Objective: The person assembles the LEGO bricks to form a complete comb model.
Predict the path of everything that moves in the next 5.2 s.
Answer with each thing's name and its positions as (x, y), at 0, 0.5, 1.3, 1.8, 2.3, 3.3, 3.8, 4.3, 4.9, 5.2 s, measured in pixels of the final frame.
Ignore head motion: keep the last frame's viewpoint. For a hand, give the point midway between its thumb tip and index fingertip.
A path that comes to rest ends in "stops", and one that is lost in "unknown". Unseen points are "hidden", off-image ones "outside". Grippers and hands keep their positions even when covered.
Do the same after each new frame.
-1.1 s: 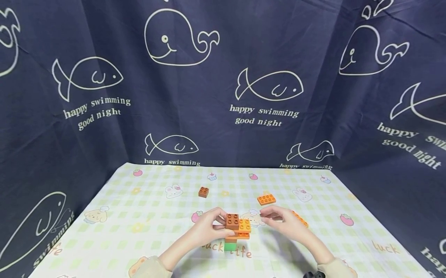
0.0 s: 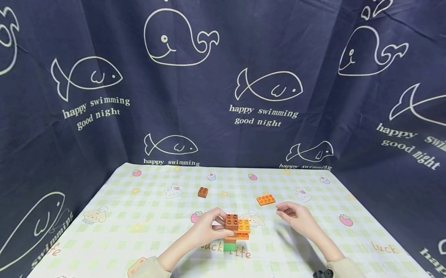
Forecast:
flat orange 2x4 LEGO plate: (297, 220) (297, 220) (297, 220) (297, 220) (295, 220) (294, 215) (291, 213) (286, 211) (278, 209) (273, 210)
right hand: (281, 211) (289, 209) (298, 212) (302, 215) (301, 220) (298, 217) (293, 215) (289, 213) (281, 210) (275, 210)

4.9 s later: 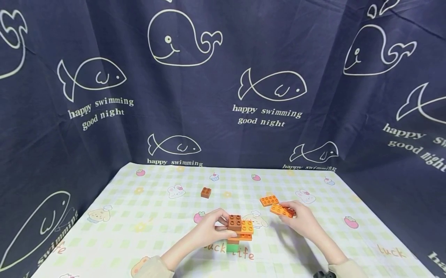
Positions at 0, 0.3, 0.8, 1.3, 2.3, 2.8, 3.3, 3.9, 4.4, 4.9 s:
flat orange 2x4 LEGO plate: (282, 211) (276, 212) (269, 212) (265, 211) (253, 209) (248, 212) (243, 216) (243, 218) stops
right hand: (284, 211) (278, 212) (272, 213) (266, 210) (254, 209) (248, 212) (244, 216) (243, 219) stops

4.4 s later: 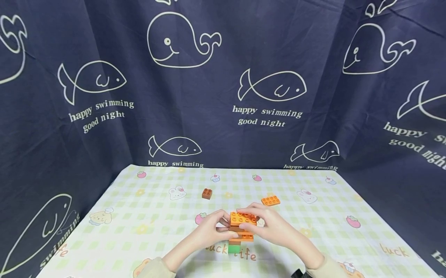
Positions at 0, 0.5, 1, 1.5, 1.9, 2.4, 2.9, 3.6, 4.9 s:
right hand: (242, 220) (242, 221) (242, 222) (241, 222) (241, 221) (241, 222) (242, 225) (243, 228) (247, 231)

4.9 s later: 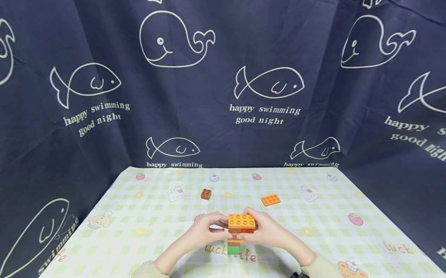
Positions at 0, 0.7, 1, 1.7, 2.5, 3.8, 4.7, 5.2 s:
left hand: (237, 231) (229, 223) (225, 216) (220, 201) (217, 195) (212, 191) (210, 193) (209, 196)

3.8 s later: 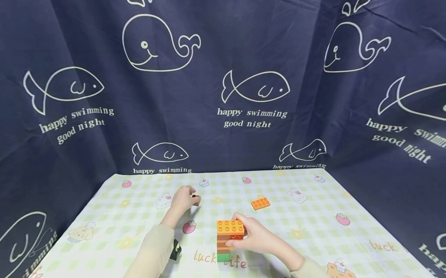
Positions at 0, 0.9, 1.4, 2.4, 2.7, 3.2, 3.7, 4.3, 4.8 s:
brown 2x2 LEGO brick: (195, 200) (195, 200) (194, 200) (193, 197) (195, 196) (199, 193) (204, 190) (210, 193) (214, 201)
left hand: (201, 196) (199, 199) (198, 201) (196, 198) (198, 196) (203, 193) (209, 189) (215, 191) (217, 200)

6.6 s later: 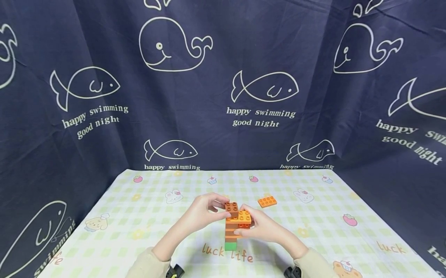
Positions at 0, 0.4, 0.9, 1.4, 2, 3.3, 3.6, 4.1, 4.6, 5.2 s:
left hand: (234, 209) (235, 211) (236, 212) (235, 214) (235, 216) (235, 216) (236, 215) (236, 216) stops

